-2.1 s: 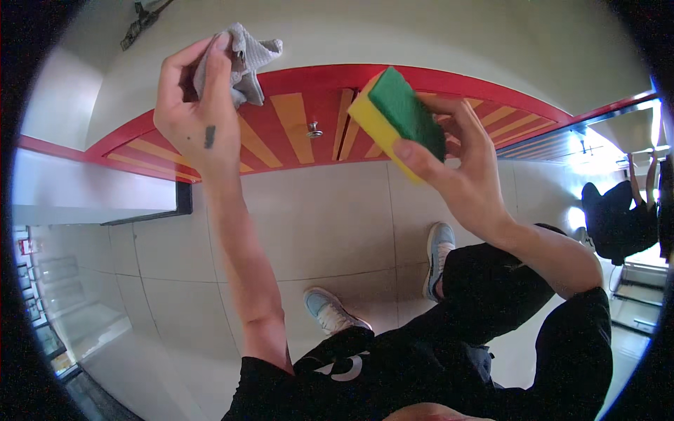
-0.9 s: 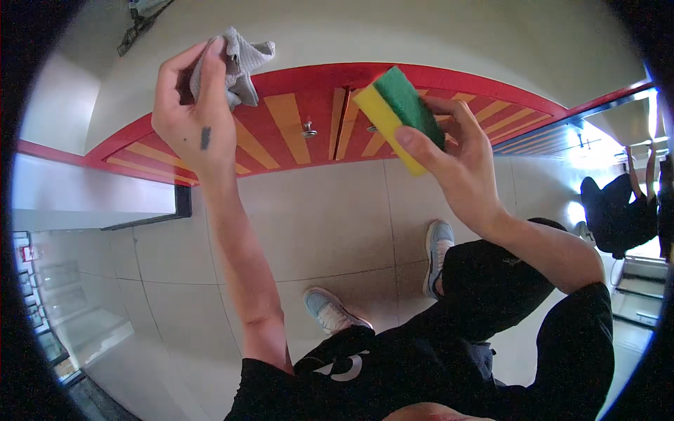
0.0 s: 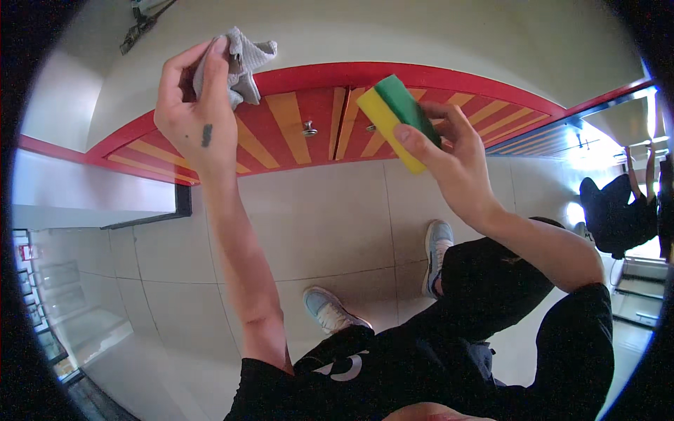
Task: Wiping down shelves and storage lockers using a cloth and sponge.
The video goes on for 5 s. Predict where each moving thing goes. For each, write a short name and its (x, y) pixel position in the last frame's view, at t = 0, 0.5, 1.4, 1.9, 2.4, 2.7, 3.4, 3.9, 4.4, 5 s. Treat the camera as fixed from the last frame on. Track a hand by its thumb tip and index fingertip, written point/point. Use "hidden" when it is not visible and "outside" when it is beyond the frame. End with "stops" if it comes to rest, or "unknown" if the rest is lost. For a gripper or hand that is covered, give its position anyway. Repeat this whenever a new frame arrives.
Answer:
yellow and green sponge: (398, 118) (385, 123) (447, 28) (435, 42) (497, 36) (469, 21) (442, 10) stops
gray cloth: (240, 65) (244, 66) (261, 50) (255, 60) (259, 58) (268, 54) (354, 75) (366, 87) (404, 116) (425, 94)
left hand: (221, 51)/(215, 48) (224, 52)/(217, 47) (230, 30)/(222, 28) (224, 43)/(219, 39) (232, 41)/(227, 37) (243, 38)/(235, 33) (322, 38)/(322, 38) (315, 48)/(326, 46) (349, 63)/(360, 67) (388, 91)/(385, 86)
right hand: (401, 133)/(417, 120) (390, 138)/(407, 124) (441, 54)/(472, 8) (453, 80)/(489, 22) (519, 37)/(544, 13) (484, 23)/outside (412, 74)/(410, 52) (419, 79)/(421, 82) (444, 62)/(445, 92) (457, 56)/(446, 52)

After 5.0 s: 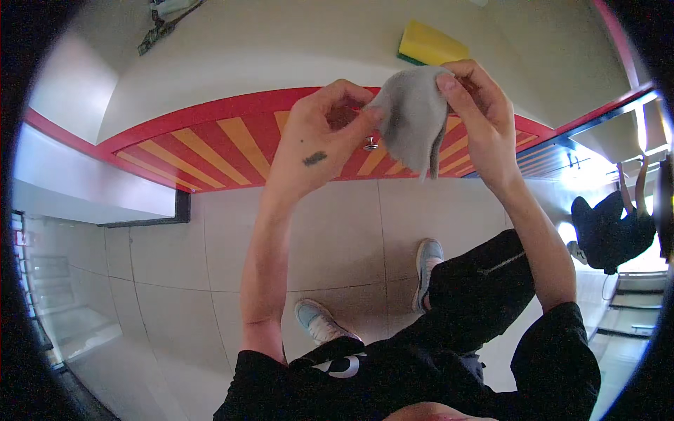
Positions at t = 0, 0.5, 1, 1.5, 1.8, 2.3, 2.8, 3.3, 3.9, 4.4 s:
gray cloth: (414, 118) (395, 99) (356, 76) (359, 73) (361, 70) (349, 71) (372, 72) (380, 80) (372, 75) (368, 64)
left hand: (382, 114)/(380, 110) (354, 76)/(348, 71) (318, 109)/(311, 96) (321, 98)/(310, 86) (328, 72)/(317, 63) (317, 66)/(311, 55) (347, 84)/(338, 68) (353, 83)/(339, 80) (354, 79)/(341, 73) (354, 65)/(341, 64)
right hand: (444, 84)/(434, 80) (457, 65)/(452, 57) (418, 97)/(415, 91) (410, 90)/(410, 76) (409, 72)/(413, 57) (391, 89)/(383, 74) (416, 96)/(411, 77) (417, 82)/(422, 65) (416, 87)/(417, 78) (410, 85)/(412, 78)

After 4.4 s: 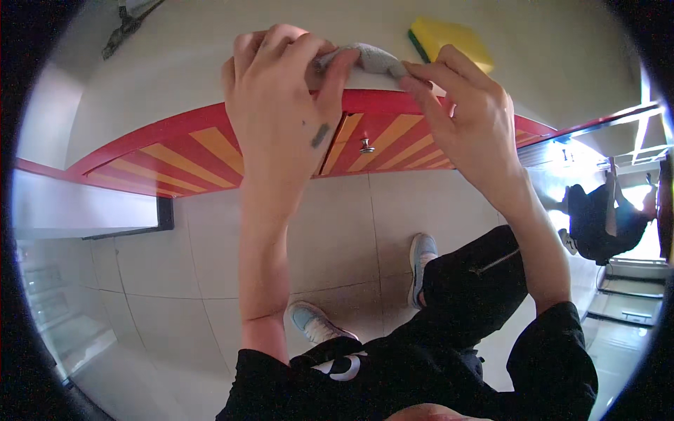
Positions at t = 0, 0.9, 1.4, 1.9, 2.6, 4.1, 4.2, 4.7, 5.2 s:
gray cloth: (365, 59) (463, 67) (401, 69) (109, 103) (211, 71) (373, 68) (369, 67) (373, 68) (367, 56)
left hand: (349, 60)/(332, 59) (434, 63)/(428, 58) (359, 58)/(355, 54) (98, 135)/(90, 121) (114, 110)/(111, 90) (313, 77)/(325, 60) (315, 77)/(325, 60) (319, 77)/(322, 60) (321, 76)/(321, 54)
right hand: (415, 85)/(417, 76) (492, 84)/(489, 83) (446, 85)/(447, 84) (132, 97)/(158, 81) (261, 72)/(284, 65) (415, 90)/(418, 74) (415, 91)/(417, 74) (416, 95)/(412, 76) (414, 85)/(409, 69)

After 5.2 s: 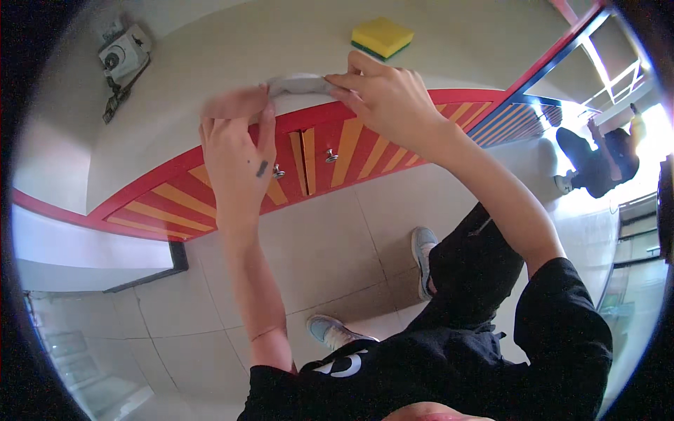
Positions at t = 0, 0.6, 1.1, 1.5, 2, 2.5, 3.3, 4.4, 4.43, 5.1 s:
gray cloth: (298, 84) (285, 82) (283, 91) (273, 97) (269, 101) (274, 99) (282, 100) (328, 77) (329, 77) (321, 88)
left hand: (269, 109)/(265, 93) (260, 111)/(255, 95) (263, 111)/(257, 90) (253, 120)/(247, 100) (261, 117)/(258, 97) (258, 129)/(255, 105) (247, 112)/(248, 96) (322, 106)/(333, 83) (319, 106)/(331, 82) (319, 107)/(326, 89)
right hand: (343, 94)/(338, 83) (322, 101)/(318, 79) (317, 109)/(315, 82) (324, 114)/(319, 90) (320, 133)/(304, 96) (325, 145)/(306, 104) (321, 149)/(302, 104) (390, 280)/(388, 279) stops

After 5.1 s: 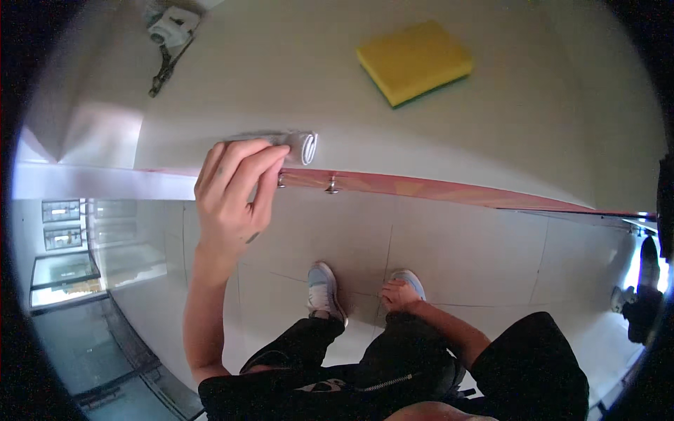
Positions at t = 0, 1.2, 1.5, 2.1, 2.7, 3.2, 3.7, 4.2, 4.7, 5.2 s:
gray cloth: (284, 145) (582, 182) (585, 183) (574, 172) (592, 173) hidden hidden hidden hidden hidden
left hand: (281, 166)/(286, 149) (558, 203)/(580, 194) (558, 204)/(580, 195) (540, 210)/(567, 190) (557, 206)/(581, 180) (557, 129)/(575, 121) (514, 32)/(532, 36) outside (519, 4)/outside (538, 48)/(545, 42)
right hand: (385, 296)/(386, 295) (393, 286)/(397, 285) stops

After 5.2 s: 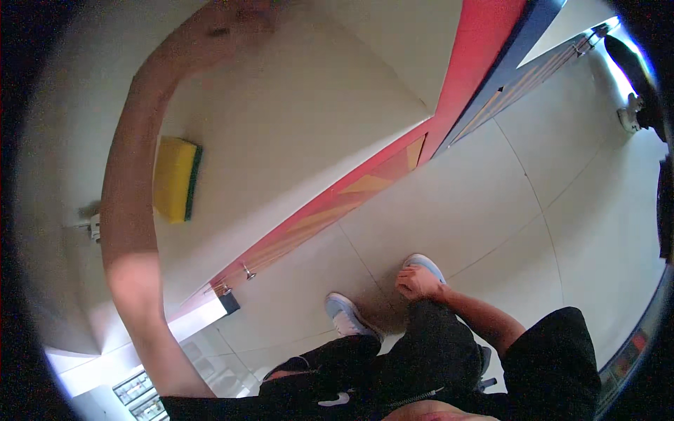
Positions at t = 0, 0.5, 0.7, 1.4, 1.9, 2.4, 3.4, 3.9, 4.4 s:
gray cloth: hidden (337, 35) (320, 57) (336, 130) (396, 218) (367, 236) (375, 231) (365, 231) (356, 238)
left hand: (255, 23)/(268, 3) (315, 121)/(365, 79) (297, 102)/(320, 64) (297, 186)/(302, 149) (368, 259)/(359, 241) (360, 250)/(370, 226) (336, 193)/(378, 191) (333, 198)/(374, 205) (325, 208)/(365, 217)

